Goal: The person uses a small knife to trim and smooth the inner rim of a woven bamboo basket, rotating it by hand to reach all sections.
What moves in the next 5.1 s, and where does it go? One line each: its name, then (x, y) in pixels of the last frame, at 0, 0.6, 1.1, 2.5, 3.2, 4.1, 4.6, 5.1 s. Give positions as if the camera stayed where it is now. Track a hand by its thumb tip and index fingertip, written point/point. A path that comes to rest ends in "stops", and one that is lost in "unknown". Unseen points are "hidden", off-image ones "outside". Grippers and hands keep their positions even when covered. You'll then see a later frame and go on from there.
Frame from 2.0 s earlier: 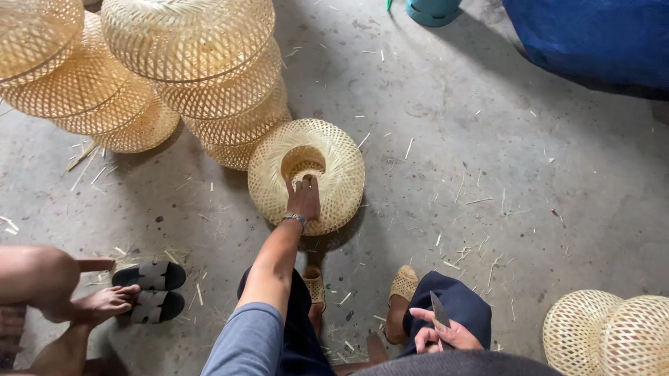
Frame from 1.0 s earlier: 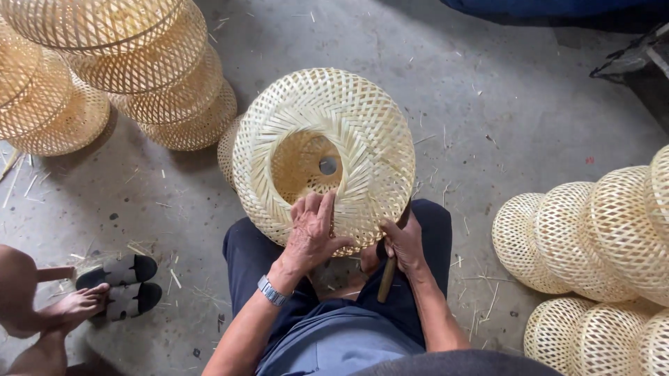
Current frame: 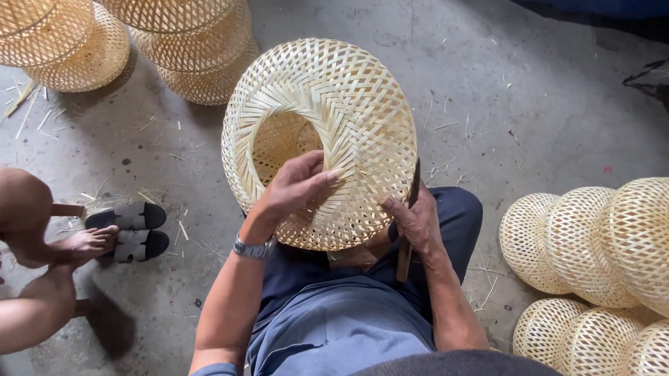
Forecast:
round woven bamboo basket: (320, 144) (294, 144) (298, 145) (266, 150) (257, 147) (263, 150) (276, 151) (281, 153)
small knife with wooden handle: (410, 221) (398, 193) (389, 189) (347, 174) (370, 172) (381, 156) (380, 192) (388, 183)
left hand: (336, 174)/(340, 153) (332, 169)/(321, 181) (324, 159)/(321, 150) (318, 160)/(311, 144) (300, 153)/(287, 138) (305, 156)/(294, 139) (306, 152)/(299, 141) (304, 148)/(298, 137)
right hand: (383, 196)/(393, 172) (374, 193)/(391, 153) (368, 193)/(368, 160) (338, 184)/(337, 151) (355, 178)/(362, 138) (369, 147)/(369, 120) (335, 179)/(329, 134) (356, 173)/(354, 122)

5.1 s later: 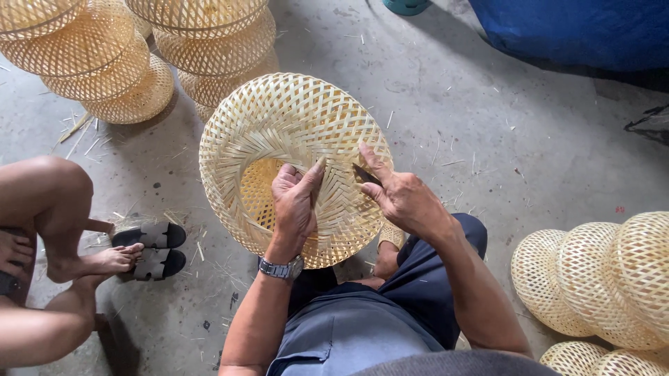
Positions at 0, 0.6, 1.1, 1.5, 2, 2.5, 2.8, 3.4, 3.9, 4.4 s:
round woven bamboo basket: (296, 169) (297, 169) (296, 169) (302, 174) (309, 167) (308, 169) (307, 169) (308, 163) (300, 160) (308, 164)
small knife with wooden handle: (392, 197) (403, 173) (405, 212) (418, 189) (411, 198) (376, 193) (373, 192) (397, 198) (380, 205) (387, 202)
left hand: (316, 166)/(312, 156) (313, 162)/(309, 157) (317, 164)/(312, 156) (302, 153)/(299, 158) (322, 161)/(321, 162) (332, 173)/(334, 171) (333, 174)/(332, 172) (331, 165)/(322, 174) (329, 168)/(324, 169) (331, 179)/(331, 181)
right hand: (363, 188)/(361, 143) (393, 174)/(409, 133) (355, 198)/(346, 167) (407, 185)/(415, 168) (389, 194)/(398, 175) (351, 187)/(358, 170) (350, 188)/(357, 172) (386, 197)/(398, 163) (367, 209)/(375, 168) (354, 195)/(358, 177)

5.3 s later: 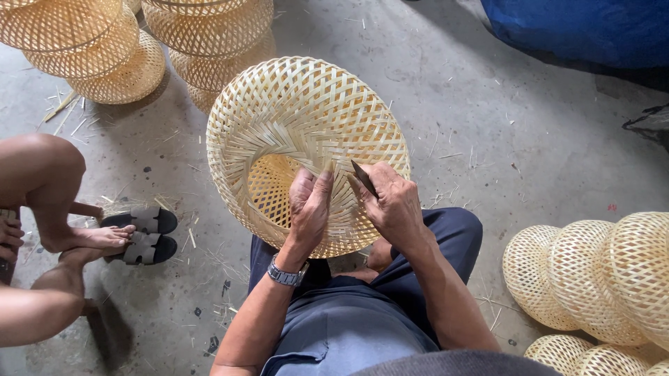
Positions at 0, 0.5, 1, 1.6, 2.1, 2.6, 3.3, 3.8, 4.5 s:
round woven bamboo basket: (307, 157) (299, 153) (292, 157) (270, 151) (278, 157) (301, 155) (304, 161) stops
small knife with wooden handle: (374, 192) (382, 192) (372, 193) (396, 211) (394, 209) (416, 175) (401, 197) (376, 196) (381, 194)
left hand: (328, 171)/(328, 180) (329, 171)/(328, 180) (336, 181)/(334, 169) (337, 183)/(338, 166) (337, 187)/(336, 173) (334, 186)/(332, 179) (323, 159)/(320, 163) (323, 167)/(330, 157) (322, 167)/(327, 160)
right hand: (353, 185)/(355, 166) (353, 186)/(359, 166) (348, 189)/(355, 165) (350, 195)/(356, 155) (346, 190)/(339, 154) (413, 172)/(422, 148) (378, 194)/(385, 170) (346, 198)/(355, 175) (352, 195)/(360, 171)

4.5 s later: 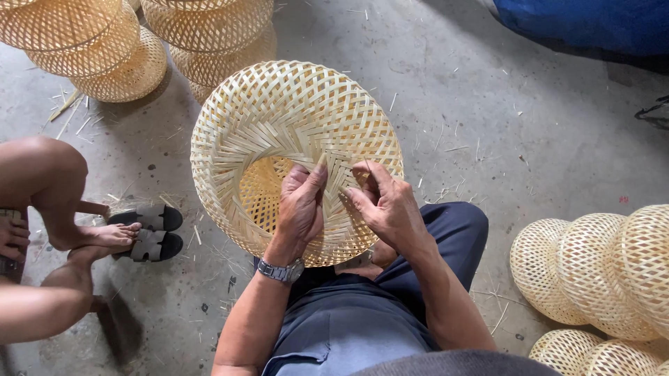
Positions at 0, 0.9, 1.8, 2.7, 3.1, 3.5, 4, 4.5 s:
round woven bamboo basket: (297, 163) (292, 166) (281, 161) (288, 166) stops
small knife with wooden handle: (377, 192) (413, 206) (406, 201) (373, 192) (383, 206) stops
left hand: (318, 165)/(322, 158) (307, 159)/(302, 168) (315, 164)/(310, 175) (319, 169)/(319, 170) (320, 173)/(309, 183) (321, 175)/(317, 182) (319, 177)/(322, 165) (318, 176)/(321, 169)
right hand: (347, 193)/(355, 169) (367, 189)/(371, 150) (352, 195)/(335, 167) (351, 196)/(353, 161) (342, 196)/(347, 168) (344, 199)/(346, 175) (342, 198)/(345, 164) (340, 201)/(342, 165)

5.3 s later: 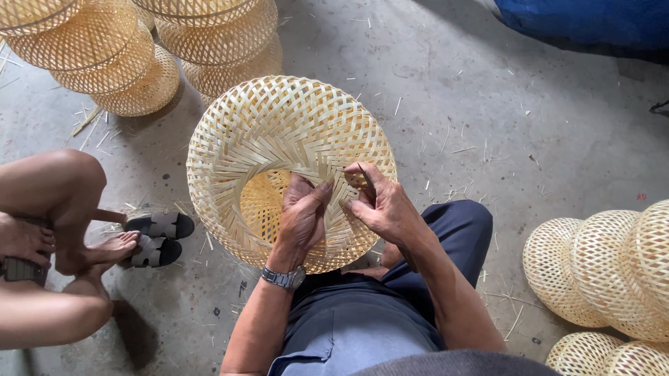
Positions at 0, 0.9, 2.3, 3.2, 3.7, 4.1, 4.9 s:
round woven bamboo basket: (292, 173) (306, 171) (300, 172) (290, 174) (289, 158) (291, 166) (293, 169)
small knife with wooden handle: (374, 194) (417, 192) (370, 190) (366, 190) (413, 210) (398, 196) (371, 188)
left hand: (328, 182)/(323, 158) (321, 167)/(320, 151) (325, 178)/(329, 169) (324, 178)/(326, 165) (317, 174)/(322, 167) (315, 163)/(317, 175) (324, 171)/(327, 179)
right hand: (349, 205)/(347, 173) (388, 184)/(398, 158) (344, 193)/(349, 173) (340, 195)/(342, 172) (375, 181)/(389, 152) (363, 195)/(377, 164) (343, 191)/(349, 173)

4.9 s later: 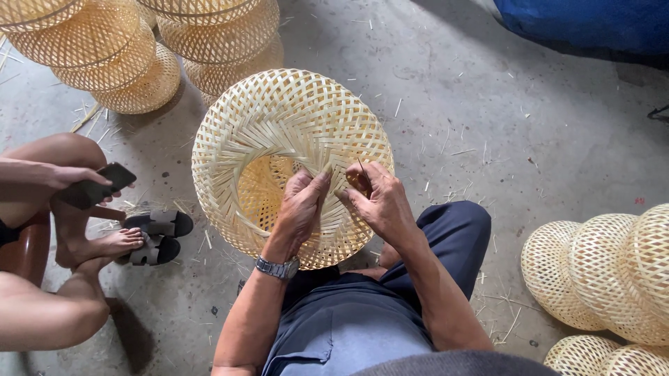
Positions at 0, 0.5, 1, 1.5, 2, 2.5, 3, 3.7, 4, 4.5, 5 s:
round woven bamboo basket: (293, 168) (294, 169) (298, 168) (300, 151) (296, 176) (297, 175) (299, 176) (312, 142) (305, 154) (305, 155) (303, 164)
small knife with wooden handle: (370, 188) (373, 189) (413, 178) (415, 214) (424, 214) (413, 200) (417, 199) (420, 222) (423, 216) (382, 214) (407, 250)
left hand: (324, 171)/(327, 179) (334, 182)/(336, 171) (324, 175)/(327, 155) (331, 188)/(336, 167) (335, 191)/(333, 167) (337, 192)/(338, 156) (340, 193)/(340, 157) (335, 175)/(335, 170) (324, 168)/(330, 157) (329, 172)/(334, 163) (314, 160)/(319, 156)
right hand: (343, 191)/(348, 173) (344, 193)/(349, 176) (402, 174)/(410, 153) (370, 198)/(392, 157) (378, 194)/(379, 158) (347, 197)/(331, 159) (351, 182)/(338, 154) (397, 187)/(400, 194) (397, 184)/(404, 167) (344, 197)/(345, 170) (411, 192)/(393, 191)

